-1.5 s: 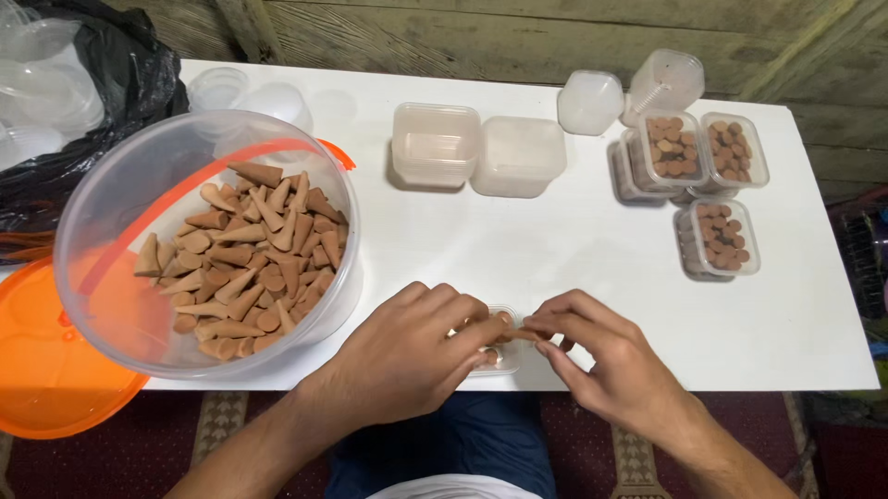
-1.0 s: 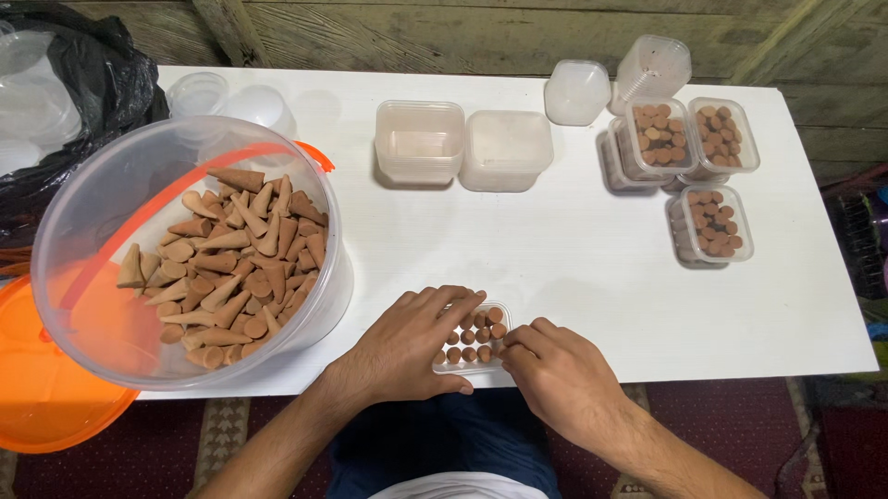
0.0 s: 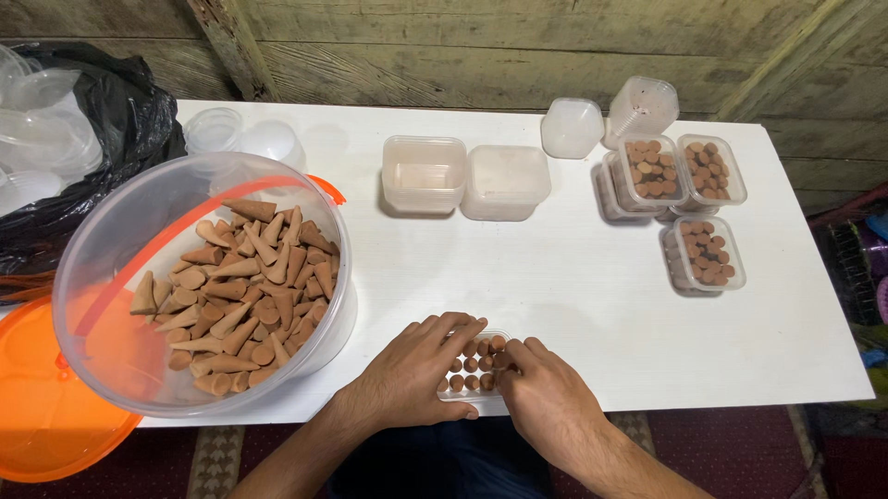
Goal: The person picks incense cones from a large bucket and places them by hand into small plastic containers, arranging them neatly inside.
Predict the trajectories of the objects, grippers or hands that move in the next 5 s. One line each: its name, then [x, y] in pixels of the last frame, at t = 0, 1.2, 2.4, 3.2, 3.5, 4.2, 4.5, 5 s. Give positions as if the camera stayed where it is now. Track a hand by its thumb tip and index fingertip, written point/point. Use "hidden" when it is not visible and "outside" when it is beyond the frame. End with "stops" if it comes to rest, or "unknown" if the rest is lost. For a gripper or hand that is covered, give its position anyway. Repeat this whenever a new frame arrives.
left hand: [475, 420]/[483, 324] [474, 419]/[483, 318] [474, 422]/[484, 318] [446, 452]/[455, 357] [220, 443]/[256, 389] [151, 278]/[180, 247] [182, 256]/[182, 248] [198, 275]/[201, 255]
right hand: [513, 383]/[507, 386] [499, 384]/[498, 392] [517, 372]/[520, 371] [432, 297]/[424, 294] [264, 244]/[248, 229] [245, 206]/[196, 205] [237, 213]/[189, 214] [220, 227]/[188, 222]

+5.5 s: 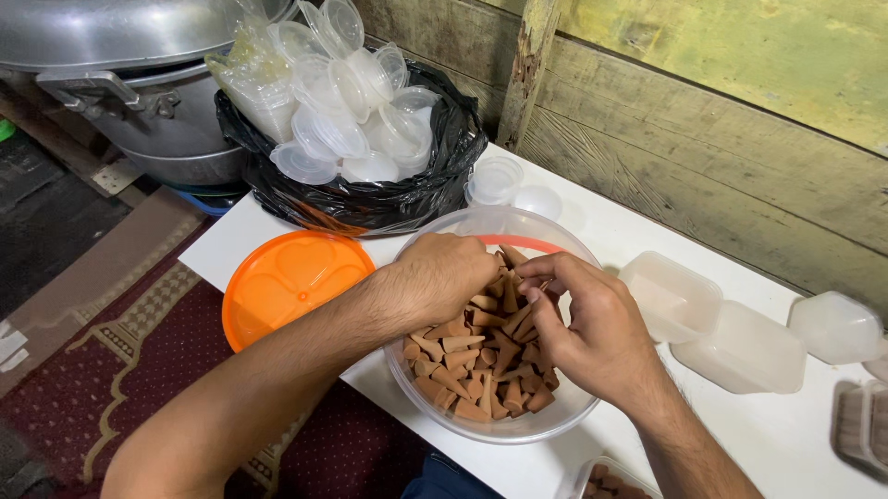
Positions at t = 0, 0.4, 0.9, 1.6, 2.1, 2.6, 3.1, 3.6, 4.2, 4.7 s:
brown incense cone: hidden hidden hidden hidden hidden [487, 323] [511, 307] [651, 327] outside outside
left hand: [460, 293]/[469, 280] [449, 296]/[464, 280] [444, 299]/[466, 282] [438, 309]/[455, 306] [442, 314]/[465, 288] [478, 314]/[483, 271] [507, 305]/[509, 255] [536, 323]/[512, 323] outside [622, 456]/[633, 444]
right hand: [536, 293]/[519, 276] [537, 294]/[519, 278] [535, 294]/[517, 277] [536, 295]/[520, 278] [537, 296]/[519, 280] [519, 327]/[510, 299] [518, 322]/[526, 285] [648, 335]/[661, 310] outside outside

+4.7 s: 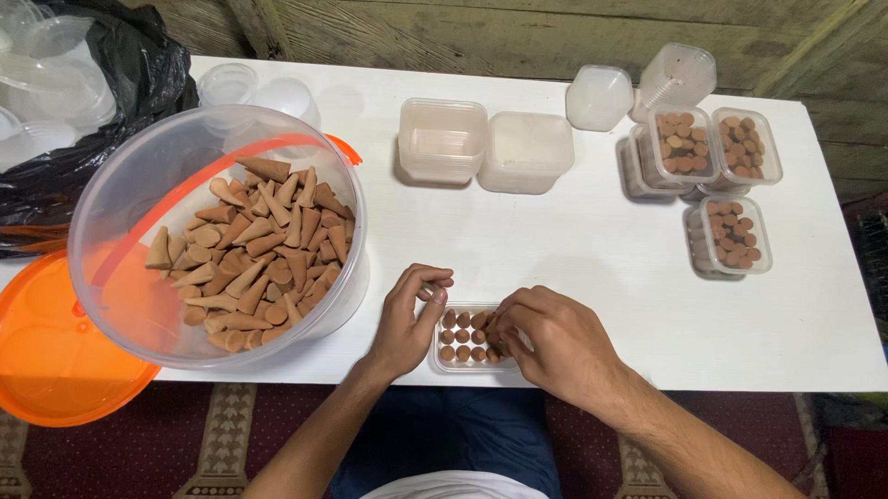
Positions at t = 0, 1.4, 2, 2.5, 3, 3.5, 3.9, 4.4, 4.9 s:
left hand: [443, 292]/[452, 277] [450, 303]/[456, 284] [441, 324]/[444, 291] outside/[270, 396] [153, 256]/[161, 243] [213, 255]/[197, 263] [186, 258]/[201, 219] [180, 219]/[199, 219] [203, 217]/[221, 203]
right hand: [513, 331]/[505, 330] [494, 323]/[503, 328] [506, 307]/[505, 286] [370, 243]/[372, 219] [208, 203]/[204, 183] [227, 187]/[210, 185] [229, 190]/[217, 188] [230, 187]/[223, 189] [230, 191]/[228, 190]

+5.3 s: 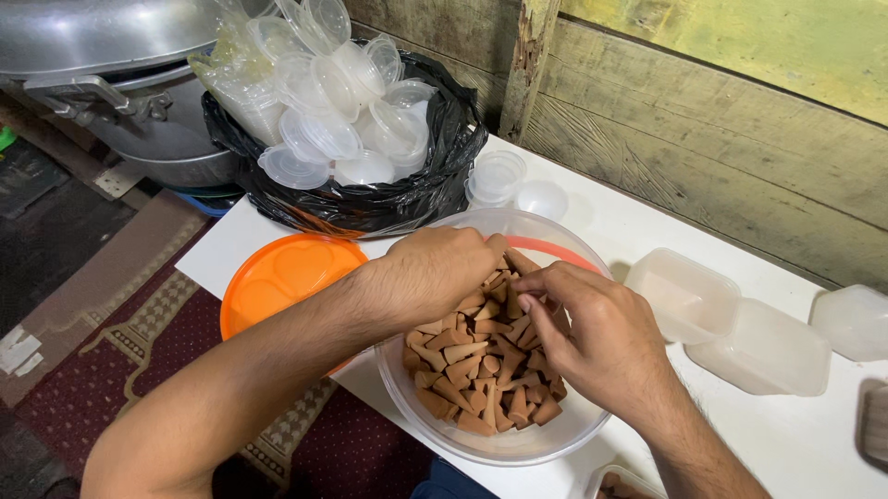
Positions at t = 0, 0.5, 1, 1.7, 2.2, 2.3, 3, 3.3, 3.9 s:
brown incense cone: hidden hidden hidden [511, 289] [594, 370] [612, 388] outside outside outside
left hand: [459, 285]/[485, 258] [455, 296]/[483, 262] [460, 295]/[479, 265] [500, 308]/[519, 273] [483, 303]/[529, 257] [482, 305]/[530, 270] outside [634, 473]/[654, 466] [627, 477]/[642, 465]
right hand: [529, 301]/[521, 294] [532, 303]/[524, 294] [530, 303]/[522, 295] [527, 324]/[511, 296] [535, 329]/[535, 305] [546, 322]/[546, 298] outside outside outside

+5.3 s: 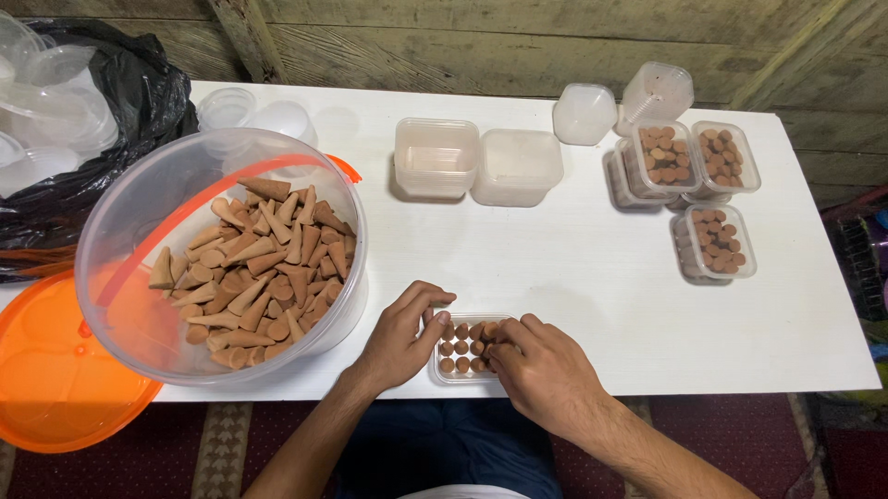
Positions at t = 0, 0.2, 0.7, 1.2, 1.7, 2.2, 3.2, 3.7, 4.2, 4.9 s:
left hand: [444, 314]/[454, 301] [444, 314]/[455, 300] [444, 315]/[454, 301] [443, 316]/[453, 301] [415, 376]/[425, 347] [148, 265]/[184, 239] [207, 261]/[226, 241] [227, 266]/[238, 248] [193, 262]/[201, 219] [405, 315]/[392, 322]
right hand: [491, 353]/[500, 357] [490, 354]/[501, 358] [505, 352]/[508, 357] [510, 343]/[511, 343] [463, 299]/[454, 287] [216, 191]/[198, 179] [226, 198]/[212, 188] [228, 197]/[217, 189] [224, 197]/[199, 181] [489, 290]/[469, 277]

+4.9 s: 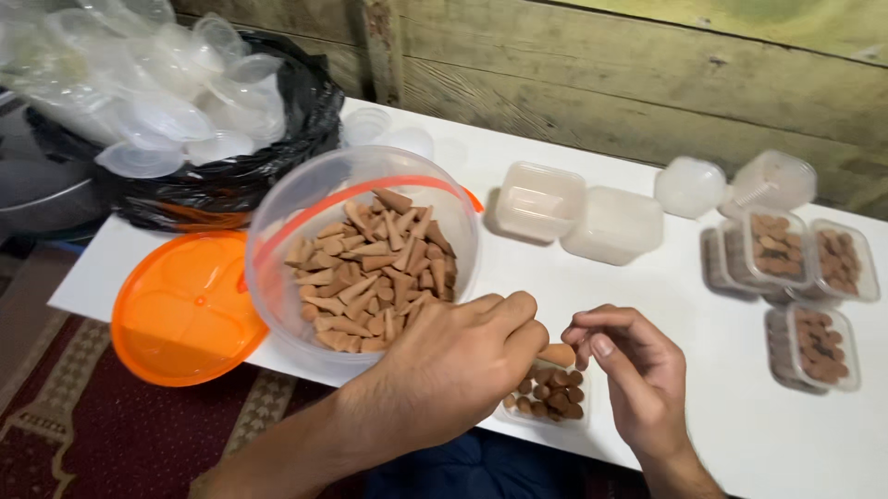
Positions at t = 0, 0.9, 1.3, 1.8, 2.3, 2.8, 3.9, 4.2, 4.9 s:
brown incense cone: [556, 355] [594, 394] [588, 419] [572, 418] stops
left hand: [523, 345]/[512, 348] [578, 399]/[580, 391] [555, 401]/[572, 399] [556, 399]/[570, 402] [547, 396]/[563, 402] [546, 396]/[564, 403] [537, 396]/[568, 401] [538, 394]/[579, 382] [542, 392]/[575, 375]
right hand: [598, 341]/[577, 323] [617, 413]/[616, 396] [594, 433]/[596, 418] [573, 428]/[578, 424] [566, 422]/[576, 421] [580, 437]/[577, 423] [597, 436]/[591, 416] stops

